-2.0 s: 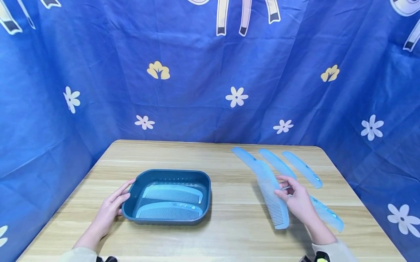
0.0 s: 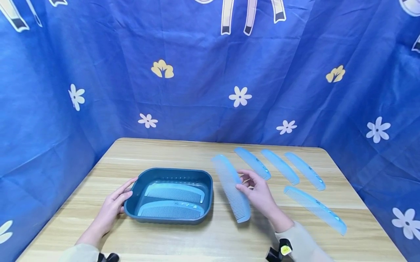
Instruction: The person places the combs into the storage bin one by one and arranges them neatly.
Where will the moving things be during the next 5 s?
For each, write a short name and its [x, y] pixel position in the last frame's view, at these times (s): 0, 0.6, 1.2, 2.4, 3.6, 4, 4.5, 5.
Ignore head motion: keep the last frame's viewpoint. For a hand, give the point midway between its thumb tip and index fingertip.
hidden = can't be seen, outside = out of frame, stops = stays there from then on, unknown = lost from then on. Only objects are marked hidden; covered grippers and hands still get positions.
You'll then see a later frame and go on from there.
translucent blue comb: [232, 188] [221, 180] [203, 177] [183, 189] [170, 209] stops
right hand: [225, 180] [215, 172] [197, 169] [174, 184] [166, 195] [169, 191] [176, 187] [185, 180]

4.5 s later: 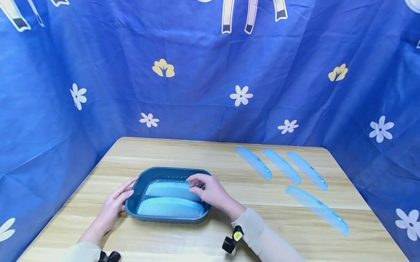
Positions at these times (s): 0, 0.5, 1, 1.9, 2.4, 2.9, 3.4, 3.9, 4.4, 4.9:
right hand: [176, 186] [186, 179] [197, 175] [214, 174] [222, 171] [230, 168] [238, 160] [244, 155] stops

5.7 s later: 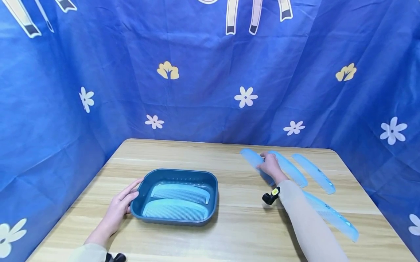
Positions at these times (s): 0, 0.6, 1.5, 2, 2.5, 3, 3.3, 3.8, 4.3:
translucent blue comb: [257, 164] [258, 167] [251, 166] [250, 167] [245, 166] [239, 163] [236, 162] [230, 161] [217, 163]
right hand: [248, 160] [247, 159] [241, 157] [238, 158] [235, 157] [230, 155] [228, 155] [223, 154] [211, 156]

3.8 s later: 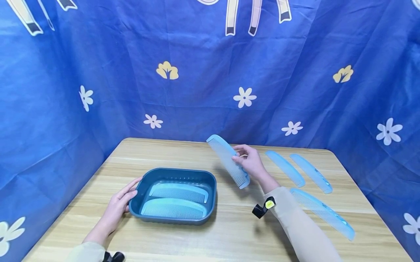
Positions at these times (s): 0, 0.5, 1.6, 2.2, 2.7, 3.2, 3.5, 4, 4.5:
translucent blue comb: [229, 160] [217, 162] [195, 167] [187, 176] [183, 183] [180, 191] stops
right hand: [222, 154] [210, 155] [186, 160] [177, 168] [172, 176] [174, 175] [175, 171] [182, 167] [189, 165]

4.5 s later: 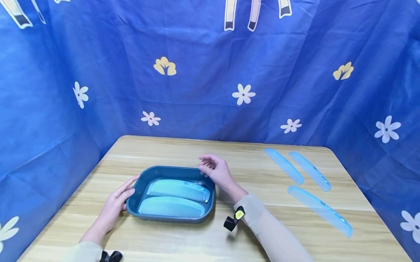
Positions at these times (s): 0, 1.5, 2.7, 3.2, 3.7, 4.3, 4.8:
right hand: [188, 163] [219, 171] [244, 177] [257, 180] [274, 184] [291, 188] [305, 195]

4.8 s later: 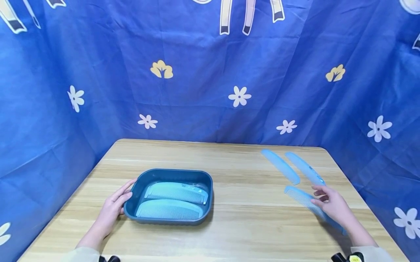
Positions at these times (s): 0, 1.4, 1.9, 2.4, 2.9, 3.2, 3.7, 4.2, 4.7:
translucent blue comb: [316, 208] [316, 208] [317, 208] [317, 208] [313, 205] [310, 204] [305, 201] [300, 197] [296, 194]
right hand: [302, 194] [302, 203] [305, 201] [305, 198] [301, 195] [298, 193] [294, 190] [292, 187] [286, 185]

